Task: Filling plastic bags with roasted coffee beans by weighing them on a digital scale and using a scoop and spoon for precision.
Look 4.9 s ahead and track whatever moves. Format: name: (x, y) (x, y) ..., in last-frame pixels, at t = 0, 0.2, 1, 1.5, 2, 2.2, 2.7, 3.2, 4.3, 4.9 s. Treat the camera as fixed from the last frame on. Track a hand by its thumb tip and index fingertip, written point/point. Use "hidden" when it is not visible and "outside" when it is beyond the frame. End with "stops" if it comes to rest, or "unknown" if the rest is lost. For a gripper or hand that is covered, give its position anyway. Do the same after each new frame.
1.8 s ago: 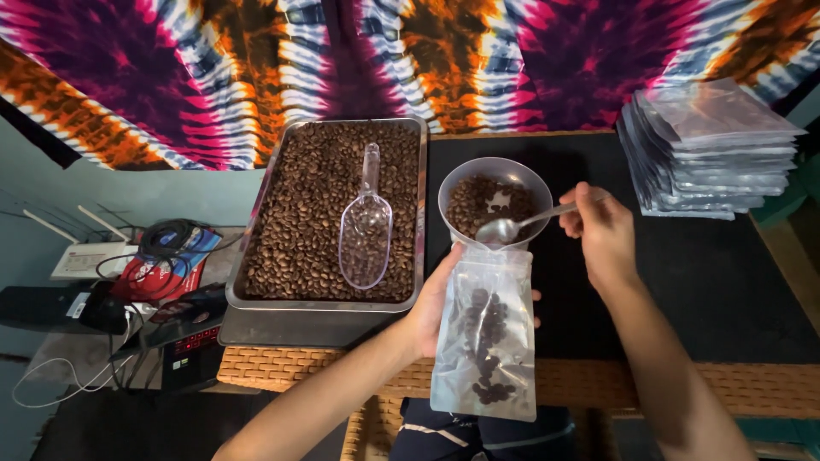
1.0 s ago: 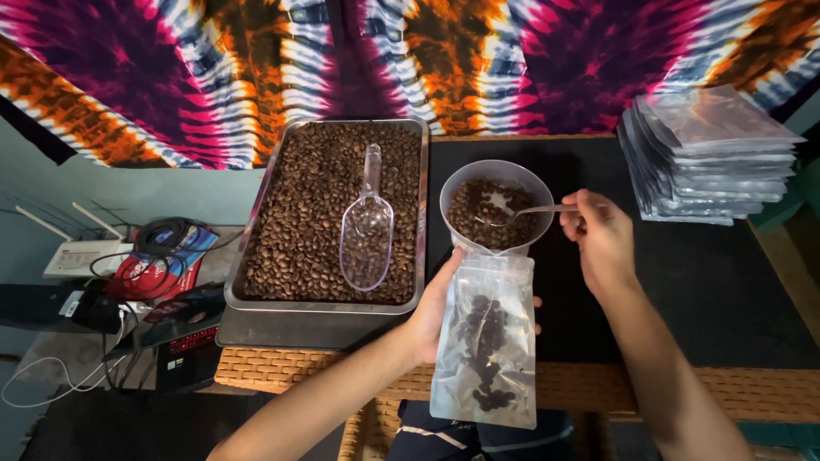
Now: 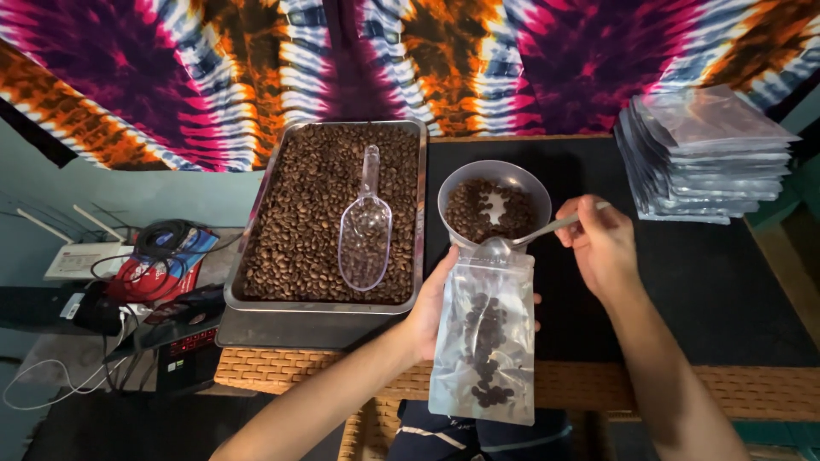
metal spoon: (536, 234) (532, 213) (528, 201) (522, 214) (526, 225) (535, 235) (546, 219) (540, 203) (535, 231) (545, 185)
right hand: (584, 192)/(561, 211) (601, 188)/(572, 204) (572, 193)/(554, 198) (576, 193)/(561, 202) (585, 190)/(568, 205) (584, 192)/(561, 215) (608, 183)/(580, 203) (591, 187)/(568, 202) (590, 193)/(566, 208) (588, 188)/(566, 193)

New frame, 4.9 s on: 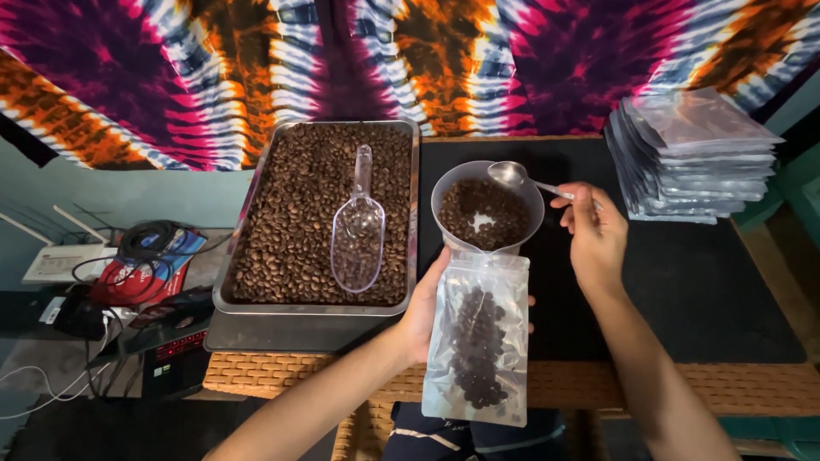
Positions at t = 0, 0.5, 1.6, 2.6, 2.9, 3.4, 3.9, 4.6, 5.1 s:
metal spoon: (538, 184) (509, 215) (520, 225) (513, 216) (512, 215) (522, 233) (516, 223) (514, 207) (510, 215)
right hand: (580, 188)/(558, 192) (563, 194)/(547, 203) (579, 195)/(559, 206) (564, 195)/(547, 204) (570, 192)/(555, 200) (570, 198)/(556, 207) (572, 191)/(552, 209) (552, 194)/(538, 199) (569, 192)/(558, 200)

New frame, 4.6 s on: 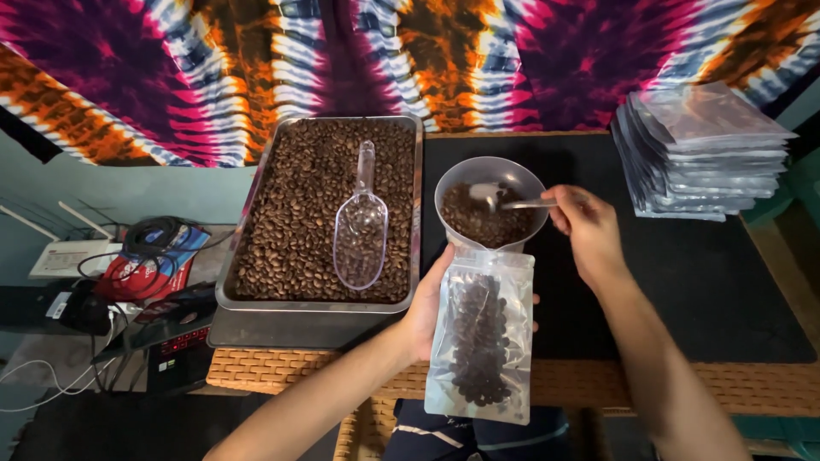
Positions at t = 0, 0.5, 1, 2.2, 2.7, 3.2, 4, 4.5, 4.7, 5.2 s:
metal spoon: (519, 204) (514, 212) (527, 224) (550, 198) (531, 215) (520, 214) (538, 218) (546, 187) (515, 194) (518, 215)
right hand: (558, 190)/(543, 195) (575, 188)/(563, 196) (581, 192)/(570, 198) (609, 177)/(583, 199) (575, 188)/(562, 206) (585, 182)/(569, 201) (602, 185)/(580, 201) (587, 185)/(571, 189) (555, 195)/(546, 194) (576, 188)/(562, 197)

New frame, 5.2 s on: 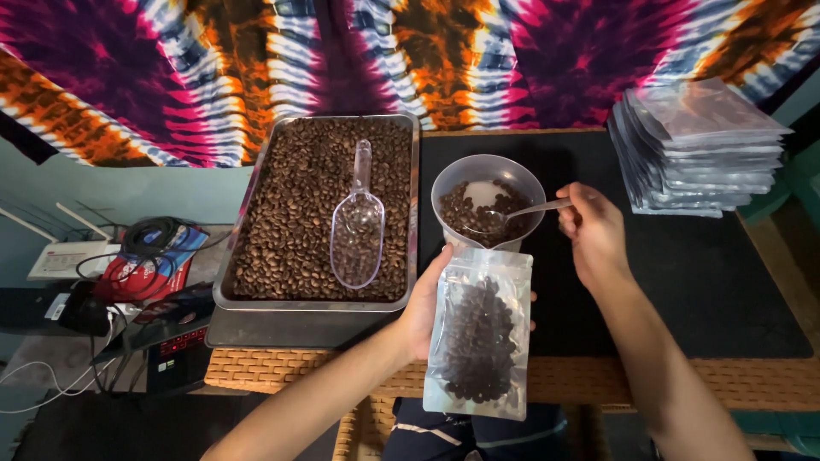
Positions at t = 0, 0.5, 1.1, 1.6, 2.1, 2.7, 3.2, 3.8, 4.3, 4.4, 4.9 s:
metal spoon: (515, 214) (517, 214) (534, 234) (550, 197) (508, 190) (517, 215) (523, 215) (536, 216) (545, 194) (538, 197) (519, 214)
right hand: (573, 186)/(559, 195) (581, 184)/(567, 192) (576, 200)/(559, 204) (602, 177)/(582, 184) (543, 198)/(538, 189) (580, 182)/(562, 195) (588, 181)/(568, 194) (600, 181)/(575, 197) (584, 184)/(568, 195) (580, 189)/(562, 196) (566, 191)/(552, 199)

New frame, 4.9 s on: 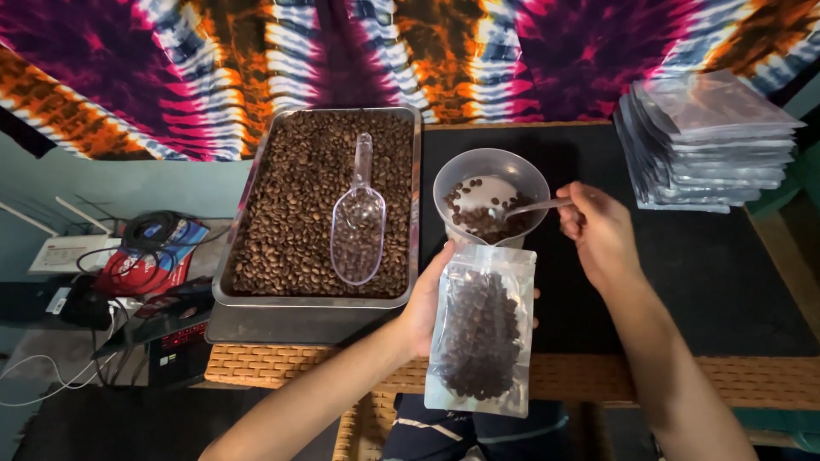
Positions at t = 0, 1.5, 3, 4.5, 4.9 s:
metal spoon: (523, 209) (551, 182) (536, 224) (521, 214) (528, 209)
right hand: (572, 185)/(557, 194) (605, 176)/(585, 189) (585, 187)/(571, 197) (574, 178)/(557, 197) (594, 174)/(578, 192)

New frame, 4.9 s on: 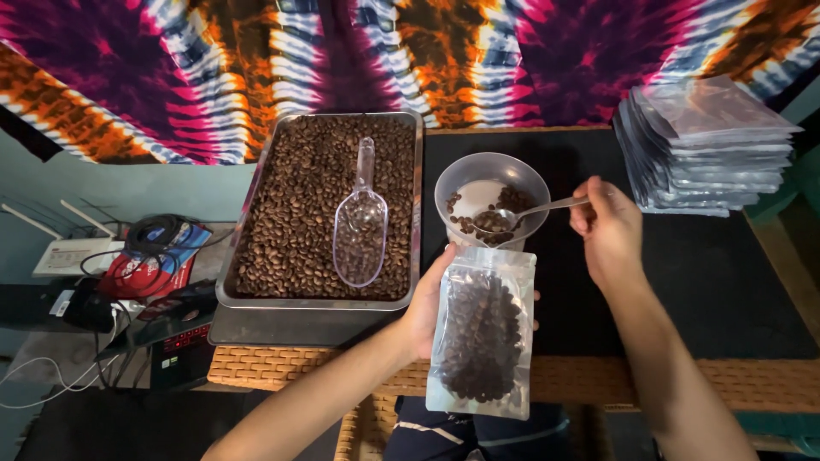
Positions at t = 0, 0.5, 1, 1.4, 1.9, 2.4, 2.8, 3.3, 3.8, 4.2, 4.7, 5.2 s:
metal spoon: (528, 213) (531, 224) (541, 198) (534, 211) (515, 185) (540, 180) (516, 212) (523, 210) (527, 214) (516, 188) (542, 183) (552, 199)
right hand: (594, 178)/(577, 196) (598, 190)/(584, 199) (572, 193)/(563, 202) (603, 180)/(580, 198) (555, 188)/(541, 185) (587, 180)/(567, 181) (567, 186)/(551, 195) (583, 181)/(566, 192) (592, 185)/(571, 187) (560, 191)/(545, 186) (593, 175)/(572, 176) (599, 184)/(576, 199)

